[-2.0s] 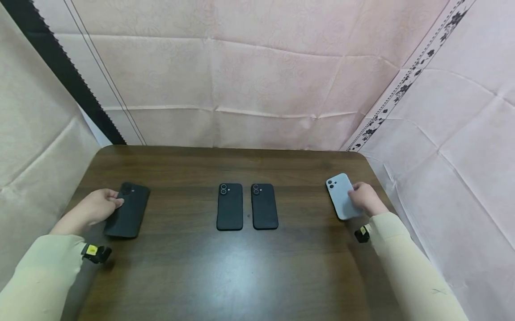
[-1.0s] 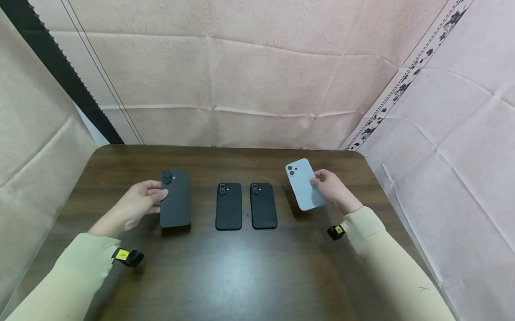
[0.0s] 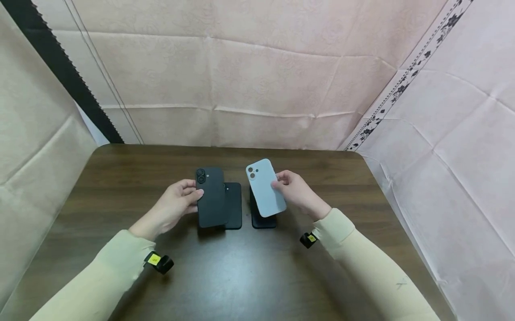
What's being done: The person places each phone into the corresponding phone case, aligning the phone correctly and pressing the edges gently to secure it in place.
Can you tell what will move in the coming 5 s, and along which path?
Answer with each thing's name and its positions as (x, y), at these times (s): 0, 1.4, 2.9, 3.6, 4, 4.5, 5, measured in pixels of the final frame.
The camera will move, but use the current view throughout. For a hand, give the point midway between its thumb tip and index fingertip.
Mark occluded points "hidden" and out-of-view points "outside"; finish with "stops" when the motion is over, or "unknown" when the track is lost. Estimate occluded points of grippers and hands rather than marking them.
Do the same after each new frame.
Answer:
black phone: (211, 197) (224, 198) (233, 199) (234, 200) hidden hidden hidden
light blue phone case: (266, 188) (241, 194) (235, 198) (236, 200) (237, 201) (237, 203) (238, 205)
left hand: (200, 188) (216, 188) (224, 192) (224, 192) (225, 193) (225, 195) (224, 183)
right hand: (271, 182) (248, 192) stops

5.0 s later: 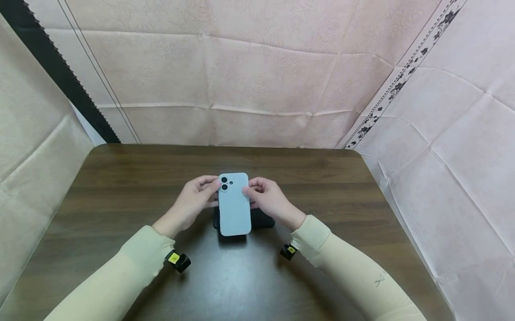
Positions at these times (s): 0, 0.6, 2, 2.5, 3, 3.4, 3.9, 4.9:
light blue phone case: (235, 204) (233, 206) (235, 197) (233, 196) (226, 185) (224, 183) (227, 183) (233, 175)
left hand: (220, 182) (220, 183) (223, 195) (222, 193) (215, 184) (214, 183) (217, 184) (223, 194)

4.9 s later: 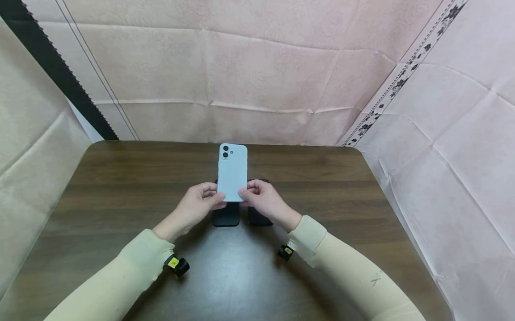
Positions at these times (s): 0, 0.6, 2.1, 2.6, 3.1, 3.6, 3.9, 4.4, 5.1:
light blue phone case: (233, 173) (230, 171) (222, 177) (221, 175) (222, 175) (223, 177) (225, 180) (229, 188) (231, 190)
left hand: (222, 192) (221, 192) (216, 181) (215, 179) (217, 179) (217, 180) (218, 181) (221, 188) (221, 188)

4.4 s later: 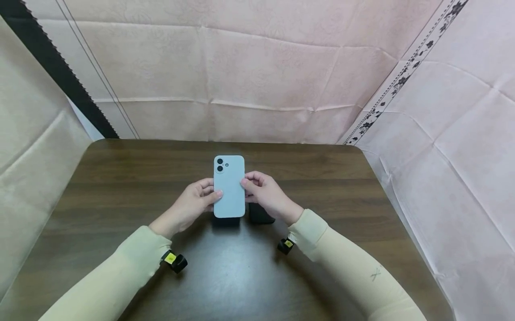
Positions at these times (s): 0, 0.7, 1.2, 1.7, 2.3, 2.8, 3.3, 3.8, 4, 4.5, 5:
light blue phone case: (229, 186) (232, 189) (231, 193) (238, 182) (231, 189) (211, 196) (191, 201) (183, 203) (183, 203) (184, 205) hidden
left hand: (221, 186) (222, 187) (221, 187) (227, 198) (218, 189) (198, 188) (179, 197) (174, 205) stops
right hand: (237, 182) (240, 182) (240, 184) (247, 176) (239, 182) (222, 191) (203, 197) (194, 197) stops

